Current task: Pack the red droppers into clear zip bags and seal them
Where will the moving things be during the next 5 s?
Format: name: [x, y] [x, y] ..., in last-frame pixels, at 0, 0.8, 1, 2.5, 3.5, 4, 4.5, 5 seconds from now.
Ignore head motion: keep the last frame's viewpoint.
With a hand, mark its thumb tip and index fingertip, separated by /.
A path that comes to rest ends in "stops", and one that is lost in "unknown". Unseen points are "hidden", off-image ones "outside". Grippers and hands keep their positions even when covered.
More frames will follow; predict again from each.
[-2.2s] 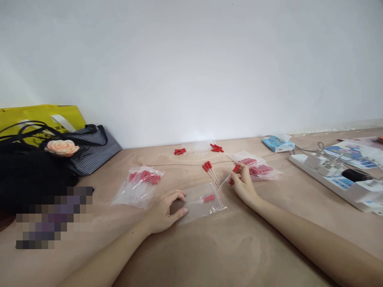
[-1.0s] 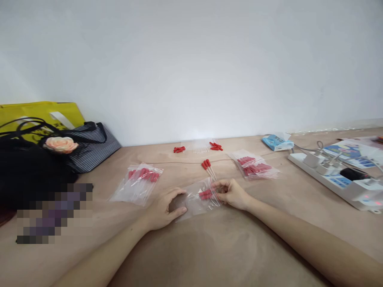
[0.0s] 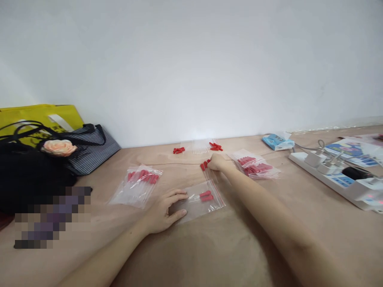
red-bulb dropper: [211, 167] [221, 178] [205, 190] [199, 196] [199, 196] hidden hidden hidden
red-bulb dropper: [209, 172] [209, 172] [209, 172] [216, 166] [220, 178] [206, 194] [198, 200] [198, 200]
left hand: [186, 211]/[191, 199] [184, 211]/[179, 208] [184, 210]/[185, 199] [185, 212]/[189, 200] [184, 212]/[185, 203] [184, 218]/[190, 202] [185, 218]/[191, 202] [186, 219]/[194, 205]
right hand: [209, 166]/[209, 165] [223, 173]/[228, 170] [215, 181]/[217, 183] [212, 158]/[212, 154] [224, 173]/[227, 170] [212, 193]/[216, 190] unknown

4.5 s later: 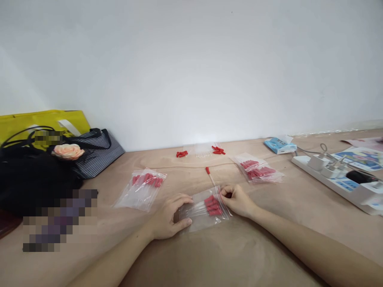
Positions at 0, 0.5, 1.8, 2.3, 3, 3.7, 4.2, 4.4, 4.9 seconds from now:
clear zip bag of red droppers: [205, 210] [207, 210] [206, 210] [205, 210] [206, 207] [206, 207] [207, 189] [206, 189] [204, 179]
red-bulb dropper: [212, 179] [211, 174] [217, 194] [209, 198] [203, 198] [203, 198] hidden hidden hidden
left hand: [191, 221]/[196, 205] [191, 222]/[199, 208] [191, 221]/[195, 201] [191, 222]/[196, 201] [191, 222]/[196, 201] [191, 222]/[197, 202] [195, 186]/[195, 177] [210, 208]/[199, 184] [200, 198]/[201, 192]

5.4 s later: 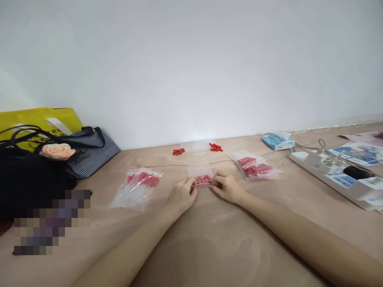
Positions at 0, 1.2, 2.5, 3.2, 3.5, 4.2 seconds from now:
clear zip bag of red droppers: [201, 176] [202, 176] [196, 175] [196, 175] [196, 174] [184, 169]
left hand: [193, 188]/[196, 188] [191, 187]/[192, 188] [190, 187]/[192, 189] [188, 187]/[191, 188] [188, 185]/[191, 185] [178, 178]/[182, 174]
right hand: [211, 187]/[210, 186] [216, 186]/[216, 185] [209, 182]/[209, 183] [209, 178]/[212, 180] [212, 178]/[214, 180] [248, 156]/[255, 157]

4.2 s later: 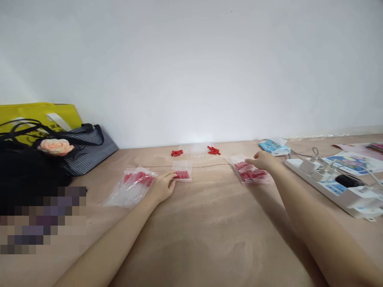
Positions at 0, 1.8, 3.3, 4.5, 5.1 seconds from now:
clear zip bag of red droppers: [241, 164] [203, 173] [201, 170] [198, 167] [198, 168]
clear zip bag of red droppers: hidden [251, 170] [251, 170] hidden [215, 188]
left hand: [175, 179]/[179, 175] [194, 182]/[198, 182] [190, 180]/[189, 185] [197, 187]/[198, 176] [199, 204]/[203, 194]
right hand: [245, 160]/[252, 162] [210, 172]/[214, 173] [216, 177]/[216, 180] unknown

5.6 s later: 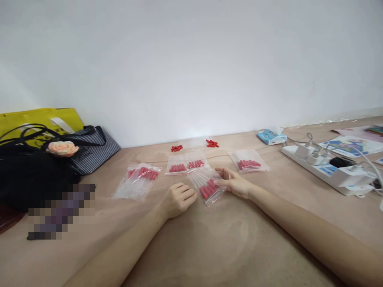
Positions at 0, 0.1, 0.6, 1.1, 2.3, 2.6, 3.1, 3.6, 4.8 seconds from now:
clear zip bag of red droppers: [206, 185] [205, 185] [202, 181] [200, 182] [198, 182] [197, 182] [197, 179] [198, 180] [216, 157]
left hand: [197, 198]/[198, 199] [200, 200]/[200, 199] [195, 193]/[195, 197] [197, 195]/[191, 200] [188, 194]/[188, 197] [190, 194]/[190, 197] [188, 193]/[191, 195] [188, 193]/[190, 197] [187, 181]/[179, 170]
right hand: [213, 183]/[213, 171] [215, 185]/[215, 171] [208, 196]/[208, 174] [209, 191]/[207, 185] [212, 190]/[216, 194] [201, 193]/[202, 193] [200, 190]/[202, 192] [214, 185]/[218, 188] [221, 156]/[224, 159]

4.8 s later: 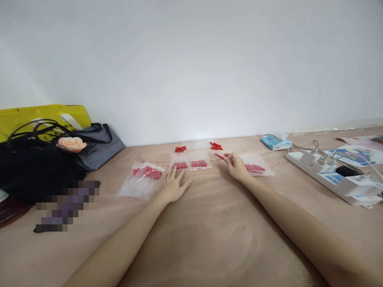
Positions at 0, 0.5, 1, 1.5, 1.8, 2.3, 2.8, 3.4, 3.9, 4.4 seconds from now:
clear zip bag of red droppers: [254, 165] [250, 166] [252, 164] [211, 171] [204, 178] [203, 181] [202, 179] stops
left hand: [191, 181]/[183, 170] [190, 181]/[186, 167] [189, 181]/[186, 171] [191, 183]/[192, 170] [199, 189]/[204, 186] [195, 191]/[200, 189] [196, 191]/[198, 193] [195, 190]/[200, 190] [193, 188]/[197, 190] [191, 187]/[195, 190]
right hand: [226, 159]/[228, 161] [242, 163]/[247, 159] [251, 164]/[258, 163] [211, 167]/[216, 164] [203, 175]/[207, 172] [216, 172]/[218, 171] [204, 194]/[205, 193] [200, 190]/[202, 192] [210, 184]/[212, 187] [214, 186]/[218, 184]

